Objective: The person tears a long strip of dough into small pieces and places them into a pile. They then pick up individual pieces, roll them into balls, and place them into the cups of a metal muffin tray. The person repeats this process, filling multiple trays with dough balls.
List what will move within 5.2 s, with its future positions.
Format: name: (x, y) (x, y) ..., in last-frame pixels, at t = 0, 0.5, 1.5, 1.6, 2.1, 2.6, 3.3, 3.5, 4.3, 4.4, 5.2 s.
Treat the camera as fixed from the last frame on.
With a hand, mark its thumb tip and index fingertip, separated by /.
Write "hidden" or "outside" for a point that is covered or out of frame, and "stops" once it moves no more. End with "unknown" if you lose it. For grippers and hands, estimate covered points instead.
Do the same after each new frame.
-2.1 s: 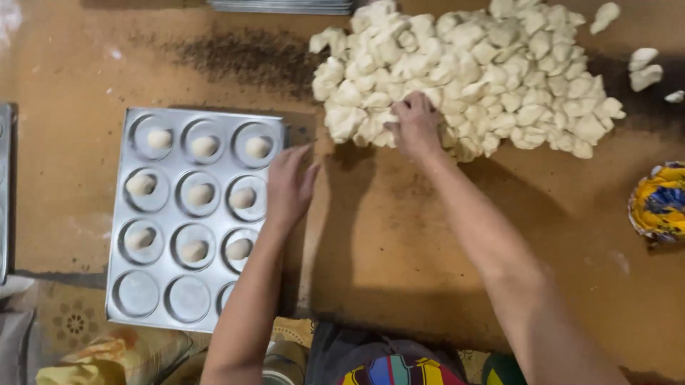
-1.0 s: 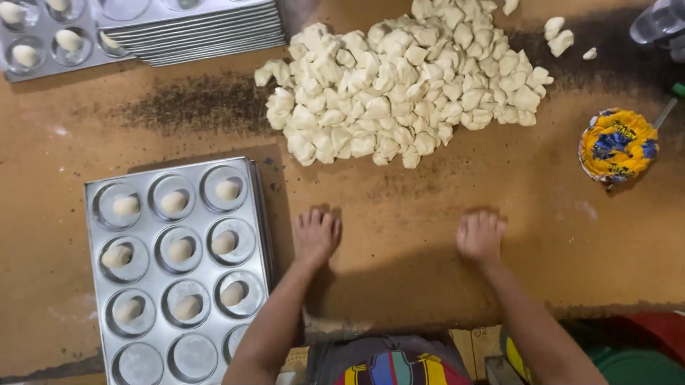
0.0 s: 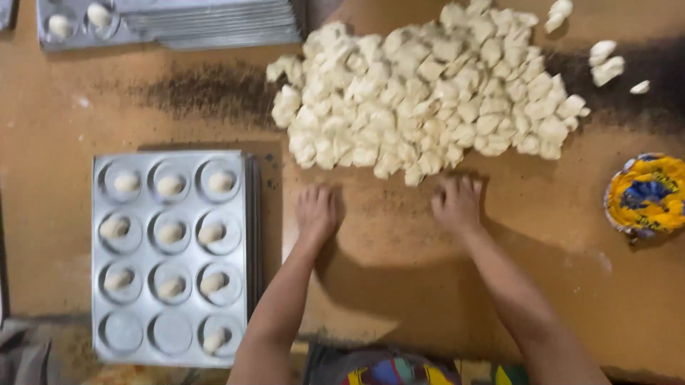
metal muffin tray: (169, 258) (169, 258) (192, 243) (191, 253) (94, 239) (57, 246) stops
small dough ball: hidden (287, 270) (7, 318) stops
small dough ball: hidden (337, 239) (48, 312) stops
small dough ball: hidden hidden hidden hidden hidden hidden (311, 136) (312, 138) (344, 238) (383, 258) (388, 232)
small dough ball: hidden hidden hidden hidden hidden hidden hidden hidden hidden (332, 276) (347, 249)
left hand: (336, 198)/(332, 196) (283, 286)/(278, 275) (203, 351)/(200, 352) (203, 354)/(194, 360) outside (131, 366)/(115, 351) (318, 148)/(303, 138) (321, 144)/(308, 140) (347, 259)/(339, 256) (349, 274)/(341, 268) (365, 259)/(353, 244)
right hand: (437, 197)/(440, 186) (343, 258)/(333, 235) (258, 263)/(264, 265) (250, 272)/(260, 276) (121, 272)/(135, 247) (103, 300)/(100, 284) (418, 234)/(421, 224) (415, 229)/(417, 218) (340, 260)/(349, 243) (384, 270)/(397, 253) (381, 249)/(388, 224)

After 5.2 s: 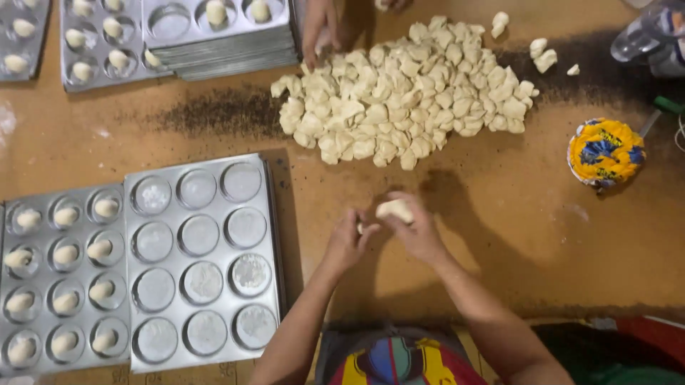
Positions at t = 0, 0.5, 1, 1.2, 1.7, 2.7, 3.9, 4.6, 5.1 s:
small dough ball: (394, 211) hidden hidden hidden hidden (246, 181) stops
small dough ball: (361, 228) hidden hidden hidden hidden (196, 181) (202, 187) stops
left hand: (378, 236)/(365, 224) (387, 202)/(377, 196) (377, 174)/(369, 175) (357, 226)/(357, 223) (345, 223)/(341, 218) (213, 183)/(194, 174) (387, 234)/(378, 230) (354, 215)/(351, 211) (350, 192)/(347, 190)
right hand: (392, 221)/(394, 198) (407, 189)/(414, 188) (418, 169)/(426, 165) (429, 229)/(431, 221) (434, 216)/(439, 210) (267, 175)/(261, 159) (404, 226)/(410, 223) (426, 203)/(426, 196) (417, 193)/(416, 180)

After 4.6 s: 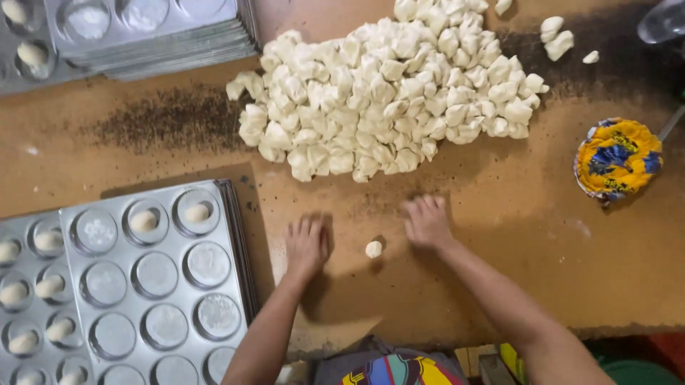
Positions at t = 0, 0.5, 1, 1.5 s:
small dough ball: hidden hidden (341, 230) (202, 257)
small dough ball: hidden hidden (308, 260) (151, 270)
left hand: (327, 233)/(324, 228) (321, 208)/(318, 205) (309, 266)/(307, 249) (179, 268)/(141, 257)
right hand: (406, 217)/(407, 209) (397, 207)/(396, 194) (343, 238)/(338, 213) (260, 260)/(257, 241)

